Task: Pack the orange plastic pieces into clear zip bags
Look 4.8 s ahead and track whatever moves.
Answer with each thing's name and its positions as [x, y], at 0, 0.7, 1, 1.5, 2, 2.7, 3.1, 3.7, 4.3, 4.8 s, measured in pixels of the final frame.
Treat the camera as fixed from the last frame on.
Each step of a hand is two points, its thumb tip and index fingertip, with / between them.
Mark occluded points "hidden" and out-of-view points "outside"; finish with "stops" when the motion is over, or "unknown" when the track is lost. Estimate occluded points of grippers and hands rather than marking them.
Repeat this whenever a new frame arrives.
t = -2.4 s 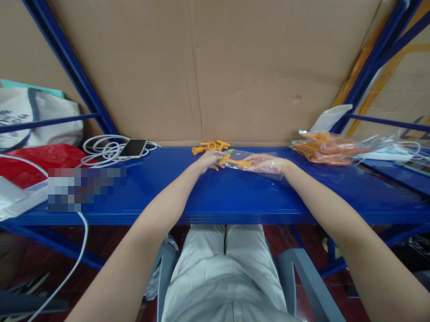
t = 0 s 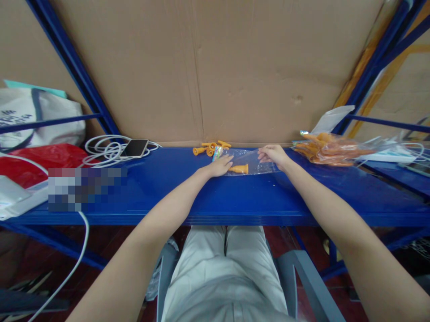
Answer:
orange plastic piece: [224, 144] [224, 144] [224, 144] [225, 145] [255, 151] [275, 150] [272, 149] [269, 156] [255, 158] [245, 163]
left hand: [230, 162]/[233, 156] [233, 165]/[234, 164] [232, 167]/[234, 166] [229, 167]/[230, 165] [225, 165]/[226, 163] [222, 163]/[223, 160] [222, 163]/[224, 161] [223, 163]/[224, 161] [221, 157]/[216, 151] unknown
right hand: [257, 150]/[258, 153] [247, 145]/[244, 142] [228, 151]/[220, 147] [230, 152]/[228, 151] [263, 156]/[261, 159] [280, 150]/[280, 147] [280, 140]/[277, 137] [274, 145]/[271, 145] [261, 156]/[261, 153] [254, 169]/[247, 162]

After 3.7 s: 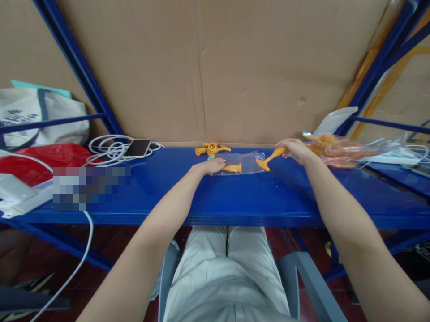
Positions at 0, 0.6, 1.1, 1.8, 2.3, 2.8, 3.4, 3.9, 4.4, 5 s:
orange plastic piece: [271, 157] [257, 158] [248, 164] [241, 162] [238, 160] [236, 159] stops
left hand: [225, 164]/[226, 161] [223, 158]/[219, 152] unknown
right hand: [277, 146]/[274, 146] [263, 157]/[263, 154] [256, 170]/[250, 163] [247, 165]/[245, 160] [250, 165]/[248, 160] [249, 165]/[245, 162] [249, 163]/[251, 162] [248, 168]/[248, 167] [248, 169]/[247, 167] [249, 163]/[248, 160]

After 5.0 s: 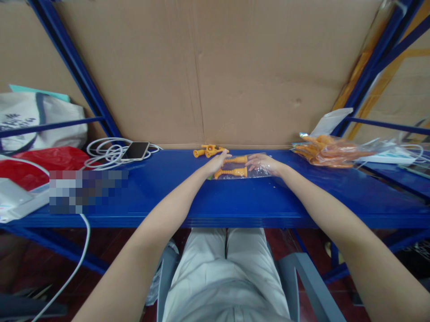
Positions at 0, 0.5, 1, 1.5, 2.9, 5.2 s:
orange plastic piece: [210, 148] [210, 148] [210, 148] [210, 148] [208, 148] [267, 157]
left hand: [227, 148]/[234, 155] [226, 146]/[235, 155] [231, 156]/[232, 156] [233, 165]/[231, 159] [230, 170]/[230, 161] [230, 170]/[228, 160]
right hand: [247, 164]/[245, 161] [247, 164]/[242, 163] [246, 168]/[239, 164] [246, 170]/[238, 166] [210, 155]/[208, 154] [256, 152]/[259, 155]

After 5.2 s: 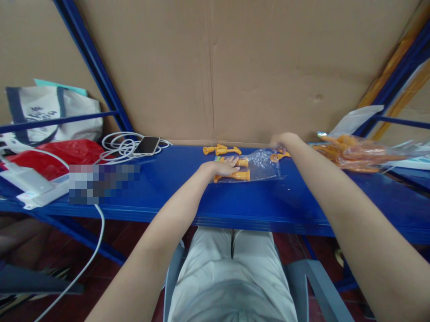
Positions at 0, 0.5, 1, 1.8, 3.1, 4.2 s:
orange plastic piece: [279, 157] [280, 158] [281, 160] hidden [287, 159] [268, 157]
left hand: [240, 169]/[238, 159] [241, 168]/[238, 158] [240, 168]/[238, 158] [241, 167]/[239, 158] [239, 164]/[237, 156] [233, 155]/[227, 150]
right hand: [268, 151]/[271, 154] [282, 159]/[279, 157] [288, 159]/[281, 156] unknown

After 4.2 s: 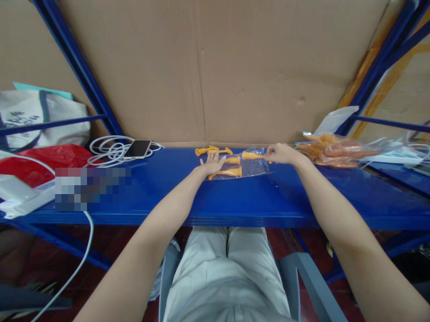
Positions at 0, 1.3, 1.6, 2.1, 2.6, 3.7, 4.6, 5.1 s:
orange plastic piece: [257, 157] [246, 154] [247, 153] [242, 154] [245, 161] [238, 152] [235, 157] [232, 155]
left hand: [224, 156]/[219, 151] [226, 156]/[221, 153] [225, 154]/[220, 152] [225, 154]/[222, 152] [236, 158]/[240, 156] [227, 148]/[223, 146] [218, 141]/[222, 147] unknown
right hand: [265, 158]/[266, 160] [252, 157]/[254, 152] [253, 156]/[255, 151] [252, 157]/[253, 152] [253, 160]/[252, 156] [246, 153]/[247, 150] [248, 160]/[250, 157] [248, 163]/[243, 153]

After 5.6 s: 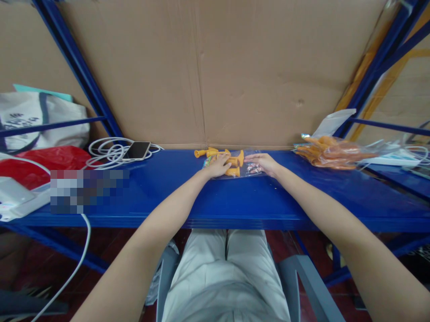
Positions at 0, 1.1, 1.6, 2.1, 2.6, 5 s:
orange plastic piece: [218, 153] [218, 153] [247, 152] [270, 154] [264, 155] [233, 163]
left hand: [230, 162]/[231, 157] [229, 168]/[227, 160] [226, 167]/[225, 160] [227, 163]/[225, 157] [226, 162]/[224, 156] [206, 159]/[207, 149]
right hand: [245, 160]/[245, 158] [225, 154]/[219, 153] [249, 155]/[250, 154] [273, 154]/[274, 152] [272, 158]/[270, 159] [247, 164]/[245, 162]

